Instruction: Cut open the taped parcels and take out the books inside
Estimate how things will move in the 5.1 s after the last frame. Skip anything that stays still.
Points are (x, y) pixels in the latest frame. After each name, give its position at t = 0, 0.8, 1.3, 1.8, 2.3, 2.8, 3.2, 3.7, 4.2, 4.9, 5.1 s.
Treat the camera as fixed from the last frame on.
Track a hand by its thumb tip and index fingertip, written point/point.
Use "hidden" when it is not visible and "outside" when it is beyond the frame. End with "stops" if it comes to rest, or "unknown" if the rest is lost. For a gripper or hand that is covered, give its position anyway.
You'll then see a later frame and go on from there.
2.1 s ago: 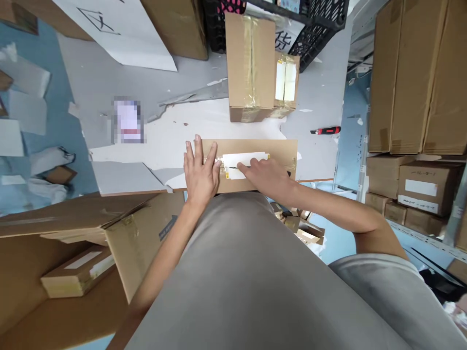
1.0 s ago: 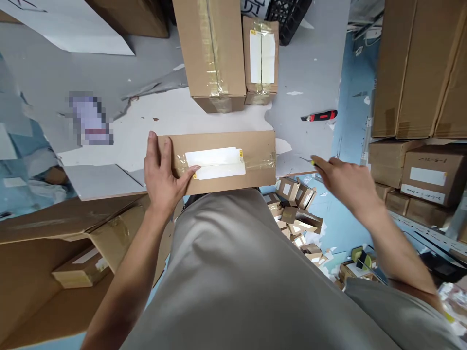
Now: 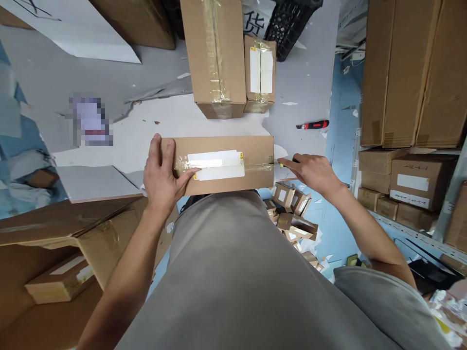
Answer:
long cardboard parcel with white label: (216, 164) (213, 166) (179, 169) (215, 165) (193, 173) (189, 170) (188, 172) (189, 173) (195, 168) (192, 160) (192, 160)
yellow and black utility knife: (285, 163) (299, 166) (258, 172) (273, 160) (241, 174) (169, 192) (164, 179) (193, 209) (272, 185) (259, 169) (259, 168)
left hand: (200, 168)/(176, 139) (187, 168)/(166, 137) (123, 169)/(110, 148) (167, 160)/(166, 138) (142, 155)/(150, 139) (145, 156)/(153, 141) (149, 157)/(155, 143) (142, 155)/(152, 140) (150, 171)/(141, 137) (157, 155)/(144, 133) (159, 153)/(145, 134)
right hand: (297, 167)/(281, 160) (296, 168)/(290, 160) (246, 159)/(255, 176) (258, 159)/(269, 175) (218, 188)/(232, 169) (151, 205)/(167, 177) (152, 209)/(170, 180) (171, 220)/(190, 206) (270, 178)/(269, 178) (259, 173)/(261, 159) (258, 173)/(262, 158)

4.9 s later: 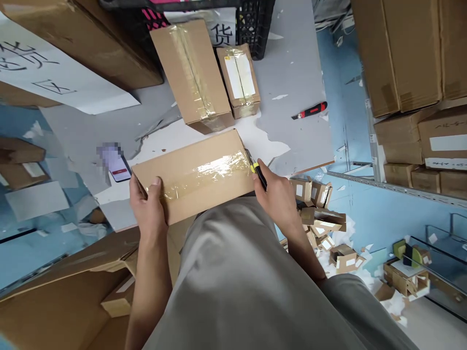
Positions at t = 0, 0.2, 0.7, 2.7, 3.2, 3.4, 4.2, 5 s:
long cardboard parcel with white label: (193, 177) (193, 177) (195, 174) (211, 167) (208, 170) (205, 171) (206, 172) (195, 170)
yellow and black utility knife: (257, 171) (256, 170) (259, 182) hidden hidden hidden (260, 162) (260, 162)
left hand: (160, 180)/(147, 163) (161, 178)/(148, 164) (161, 173)/(149, 160) (151, 186)/(154, 183) (157, 186)/(158, 196) (152, 187)/(155, 199) (189, 212)/(166, 180) (170, 217)/(164, 193)
right hand: (255, 175)/(256, 160) (254, 175)/(257, 159) (262, 193)/(264, 175) unknown

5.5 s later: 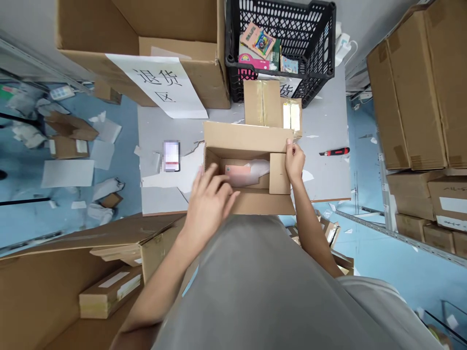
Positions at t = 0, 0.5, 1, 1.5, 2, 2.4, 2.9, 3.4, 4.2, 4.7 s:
long cardboard parcel with white label: (248, 170) (244, 170) (243, 174) (243, 174) (248, 171) (243, 179) stops
small pink book: (238, 173) (238, 173) (247, 172) (247, 171) (247, 173) (249, 181) (240, 165) (229, 180) (217, 194) (225, 184)
left hand: (232, 193)/(233, 192) (255, 173)/(252, 169) (248, 170)/(242, 168) (248, 174)/(245, 168) unknown
right hand: (289, 139)/(288, 154) (289, 140)/(284, 153) (288, 141)/(283, 153) (289, 141)/(285, 154) (289, 141)/(286, 152) (259, 182)/(257, 169) (273, 175)/(274, 176) (265, 184)/(267, 182) (254, 183)/(259, 175) (257, 179)/(261, 167)

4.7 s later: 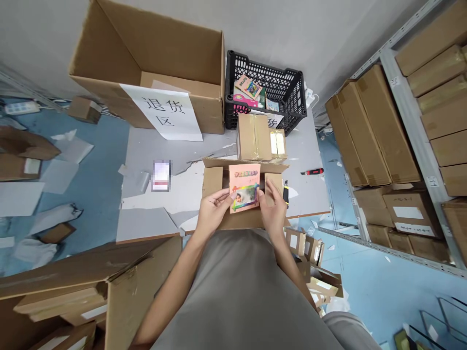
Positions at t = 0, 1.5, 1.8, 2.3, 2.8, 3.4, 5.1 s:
small pink book: (244, 188) (260, 185) (255, 187) (257, 177) (254, 189) (253, 195) (262, 182)
left hand: (239, 194)/(238, 189) (240, 191)/(237, 192) (243, 193)/(243, 188) (258, 202)/(253, 192) (243, 196)/(240, 185) (237, 192)/(231, 192) (261, 203)/(263, 188)
right hand: (260, 190)/(260, 181) (270, 190)/(263, 186) (266, 192)/(259, 188) (252, 198)/(253, 185) (266, 193)/(259, 187) (262, 193)/(259, 190) (259, 183)/(250, 180)

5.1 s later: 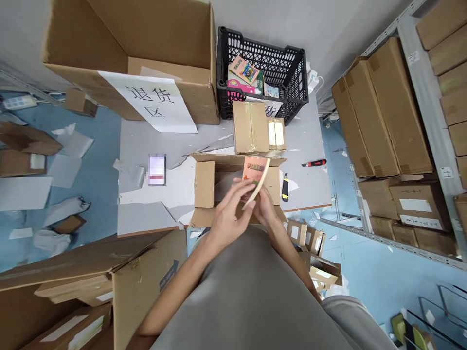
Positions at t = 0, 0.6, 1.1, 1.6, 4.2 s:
long cardboard parcel with white label: (235, 189) (235, 189) (235, 189) (235, 189) outside
small pink book: (255, 178) (219, 182) (238, 184) (247, 137) hidden
left hand: (252, 201)/(255, 185) (225, 178)/(245, 182) (234, 188)/(230, 176) (249, 138)/(242, 123) (349, 318)/(339, 302)
right hand: (252, 179)/(243, 175) (219, 206)/(208, 199) (255, 188)/(252, 179) (272, 144)/(271, 125) unknown

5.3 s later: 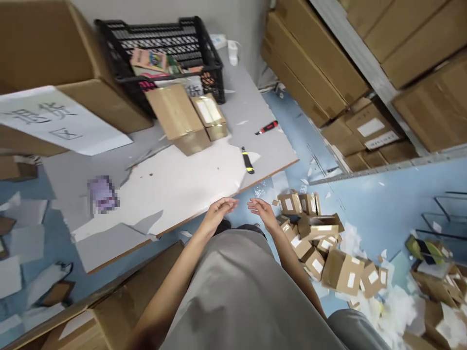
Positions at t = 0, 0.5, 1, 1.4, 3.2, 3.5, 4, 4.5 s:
small taped cardboard parcel: (210, 115) (210, 115) (211, 117) (212, 118) (204, 180) stops
left hand: (237, 202)/(237, 203) (168, 173)/(177, 176) (193, 156)/(198, 160) (202, 162)/(204, 165) (192, 198)/(190, 195) (183, 191)/(185, 194) (188, 199)/(187, 197) (180, 194)/(179, 192)
right hand: (252, 200)/(250, 201) (213, 156)/(215, 155) (207, 130)/(219, 123) (212, 131)/(220, 121) (219, 179)/(220, 172) (217, 173)/(218, 172) (222, 179)/(223, 180) (216, 174)/(220, 174)

